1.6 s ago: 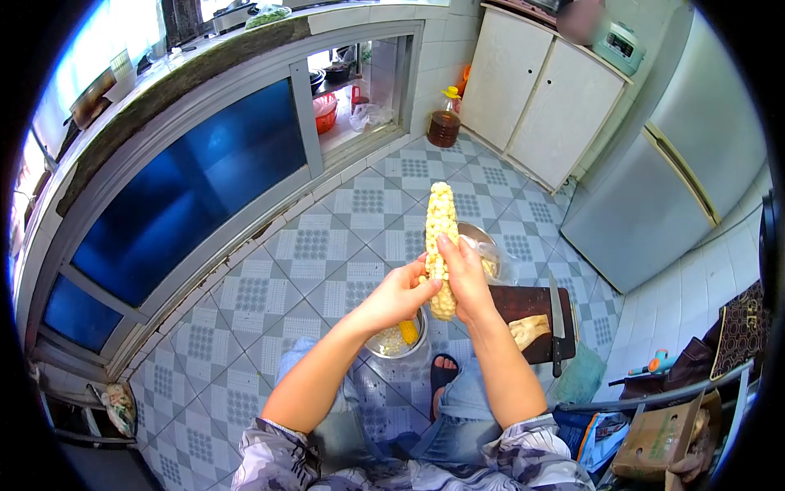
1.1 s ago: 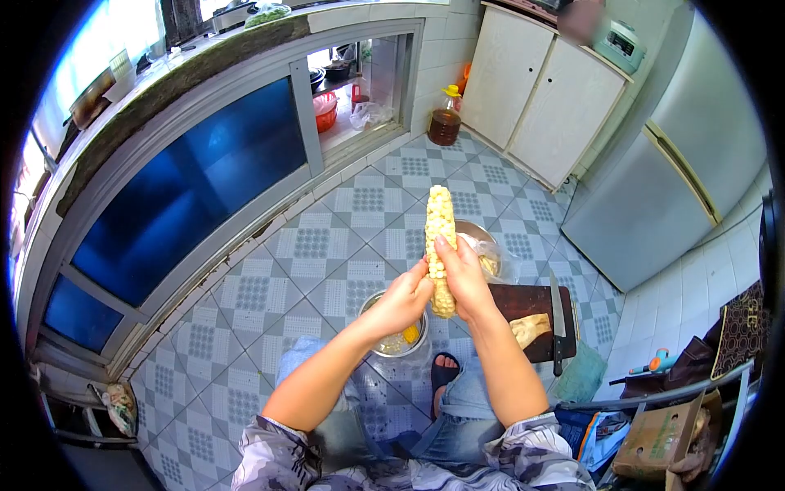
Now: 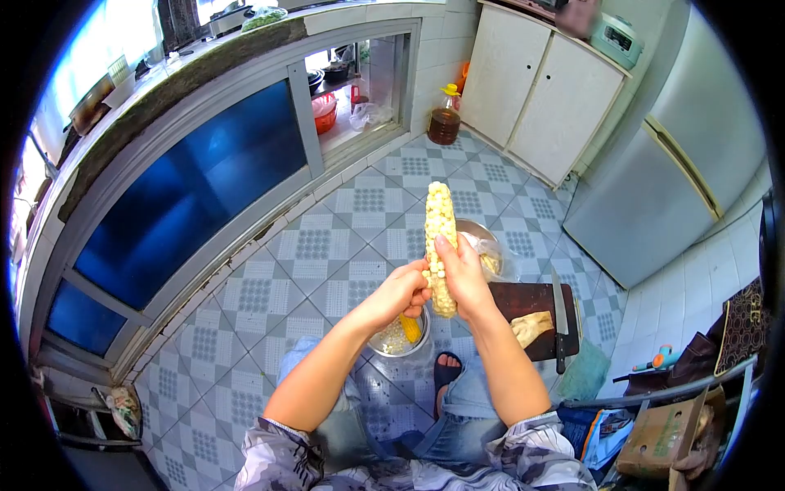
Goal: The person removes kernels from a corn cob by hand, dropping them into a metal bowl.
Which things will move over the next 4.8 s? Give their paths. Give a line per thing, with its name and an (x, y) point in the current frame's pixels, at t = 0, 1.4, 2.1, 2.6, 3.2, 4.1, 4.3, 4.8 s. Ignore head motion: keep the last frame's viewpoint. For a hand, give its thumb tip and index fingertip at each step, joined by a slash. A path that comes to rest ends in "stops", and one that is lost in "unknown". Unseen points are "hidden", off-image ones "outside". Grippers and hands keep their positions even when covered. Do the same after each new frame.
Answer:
right hand: (439, 238)/(432, 241) (437, 236)/(432, 232) (450, 228)/(436, 231) stops

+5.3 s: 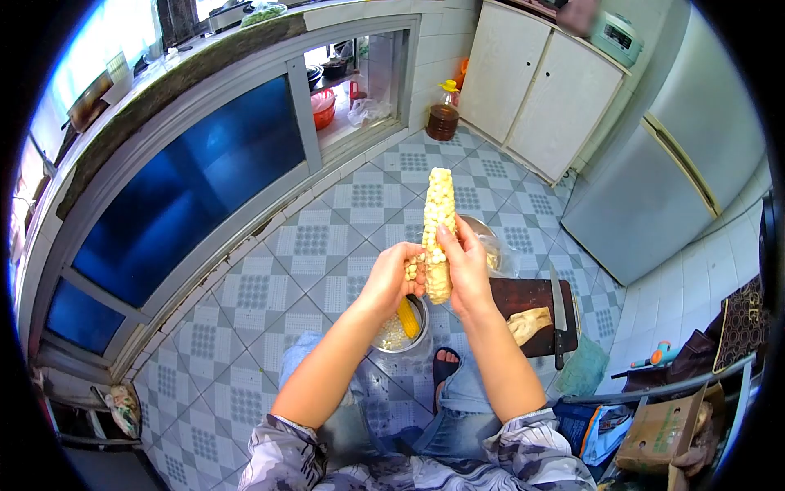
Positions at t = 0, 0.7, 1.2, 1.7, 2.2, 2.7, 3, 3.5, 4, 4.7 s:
pale yellow corn cob: (439, 236) (446, 229) (446, 227) (433, 234) (436, 235) (429, 238) (436, 239) (427, 239) stops
handful of corn kernels: (412, 268) (418, 270) (411, 267) (414, 265) (418, 262) (419, 275) (420, 282) (420, 281) (419, 281) hidden
left hand: (417, 246)/(425, 253) (416, 246)/(430, 253) (415, 243)/(424, 252) (424, 254)/(430, 253) (438, 261)/(437, 262) (424, 264)/(433, 263) (428, 261)/(439, 262) (429, 257)/(438, 260) (429, 262)/(437, 263) (423, 265)/(430, 265)

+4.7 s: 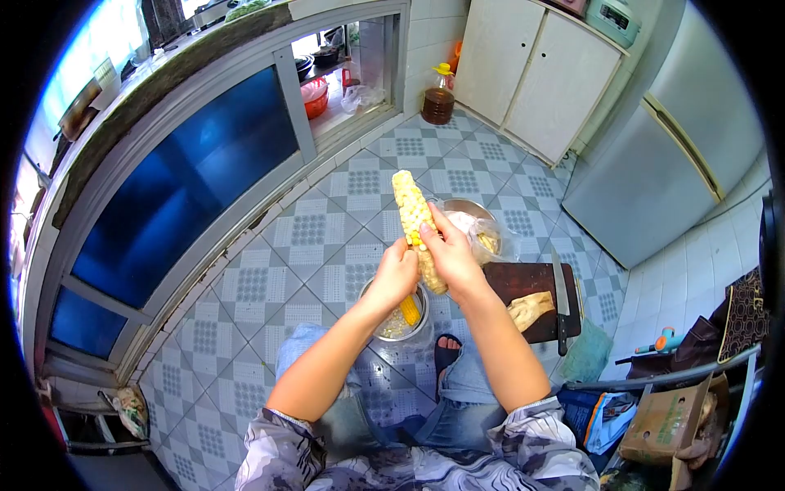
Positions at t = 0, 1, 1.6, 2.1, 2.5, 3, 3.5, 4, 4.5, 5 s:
pale yellow corn cob: (417, 230) hidden (411, 230) (416, 230) (417, 230) (411, 229) (420, 229) (428, 224) (476, 215) (499, 215)
left hand: (416, 251)/(424, 252) (411, 242)/(425, 246) (414, 251)/(424, 250) (422, 249)/(428, 254) (420, 249)/(430, 250) (419, 244)/(428, 251) (420, 250)/(433, 247) (413, 256)/(423, 245) (409, 252)/(414, 254) (386, 292)/(392, 299)

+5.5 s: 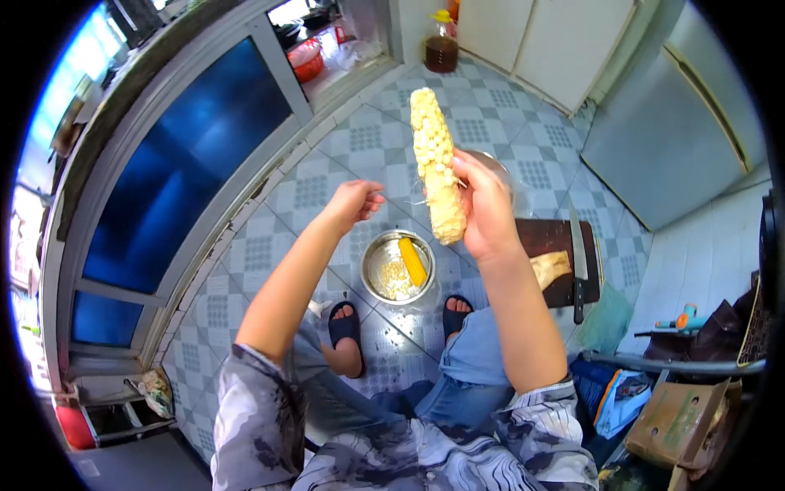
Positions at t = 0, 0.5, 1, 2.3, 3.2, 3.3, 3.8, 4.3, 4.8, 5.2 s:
pale yellow corn cob: (437, 166) (362, 159) (359, 152) (366, 160) stops
left hand: (370, 190)/(379, 192) (378, 181)/(383, 166) (375, 183)/(379, 161) (372, 193)/(384, 175) (375, 195)/(389, 174) (375, 198)/(388, 174) (371, 191)/(381, 181) (365, 189)/(377, 182) (373, 183)/(385, 173) (367, 188)/(382, 173)
right hand: (457, 159)/(439, 147) (390, 200)/(391, 160) (380, 207)/(393, 157) (384, 219)/(396, 161) (385, 216)/(394, 164) (384, 217)/(392, 168) (388, 217)/(393, 163) (385, 218)/(388, 167) (397, 220)/(394, 155) (391, 220)/(392, 154)

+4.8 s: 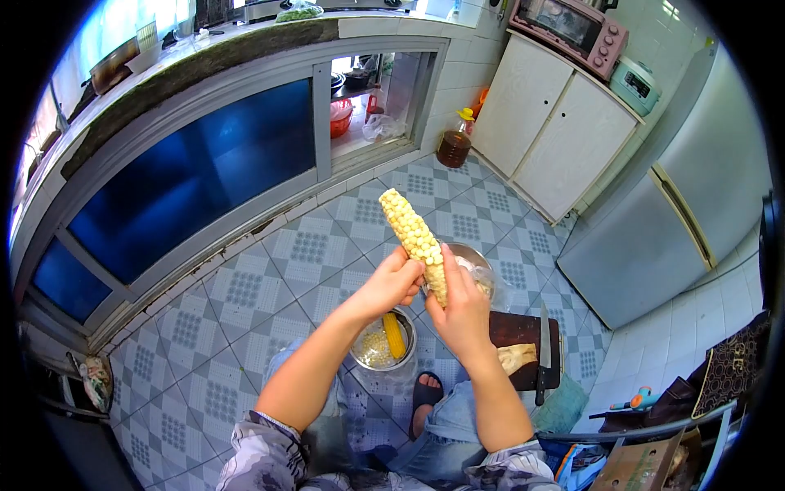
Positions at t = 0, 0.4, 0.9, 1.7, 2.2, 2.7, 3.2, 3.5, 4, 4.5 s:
pale yellow corn cob: (418, 244) (422, 244) (421, 246) (419, 246) (417, 246) (417, 243) (417, 240) (425, 233) (432, 243) (438, 246)
left hand: (423, 264)/(431, 258) (415, 266)/(427, 257) (419, 264)/(430, 259) (416, 264)/(426, 259) (420, 267)/(429, 261) (420, 257)/(427, 265) (417, 264)/(430, 257) (417, 252)/(426, 257) (440, 275)/(443, 275) (430, 276)/(439, 279)
right hand: (435, 297)/(449, 247) (431, 296)/(445, 245) (435, 295)/(448, 244) (433, 296)/(448, 241) (435, 297)/(446, 243) (439, 294)/(445, 241) (431, 293)/(449, 241) (436, 286)/(469, 245) (434, 290)/(456, 261) (433, 294)/(452, 264)

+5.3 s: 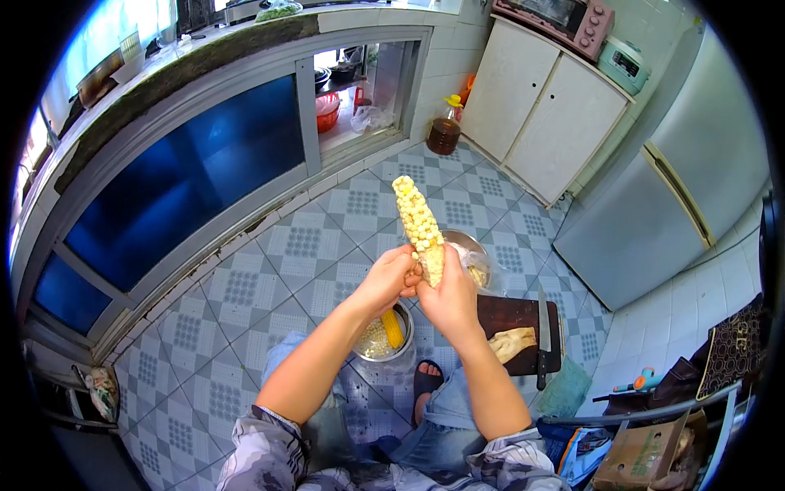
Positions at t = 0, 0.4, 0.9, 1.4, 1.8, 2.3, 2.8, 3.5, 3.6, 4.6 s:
pale yellow corn cob: (421, 230) (419, 231) (413, 231) (415, 231) (412, 233) (410, 229) (424, 227) (483, 221) (482, 221) (423, 244)
left hand: (416, 259)/(425, 261) (417, 256)/(427, 261) (411, 248)/(424, 254) (412, 250)/(424, 253) (413, 254)/(423, 260) (408, 255)/(430, 248) (407, 255)/(425, 253) (379, 312)/(369, 315) (374, 308)/(369, 311) (418, 259)/(427, 259)
right hand: (422, 278)/(442, 243) (428, 277)/(445, 242) (426, 280)/(442, 241) (430, 278)/(443, 240) (428, 281)/(441, 237) (438, 277)/(447, 232) (440, 276)/(458, 236) (475, 268)/(494, 242) (474, 266)/(493, 242) (427, 294)/(445, 242)

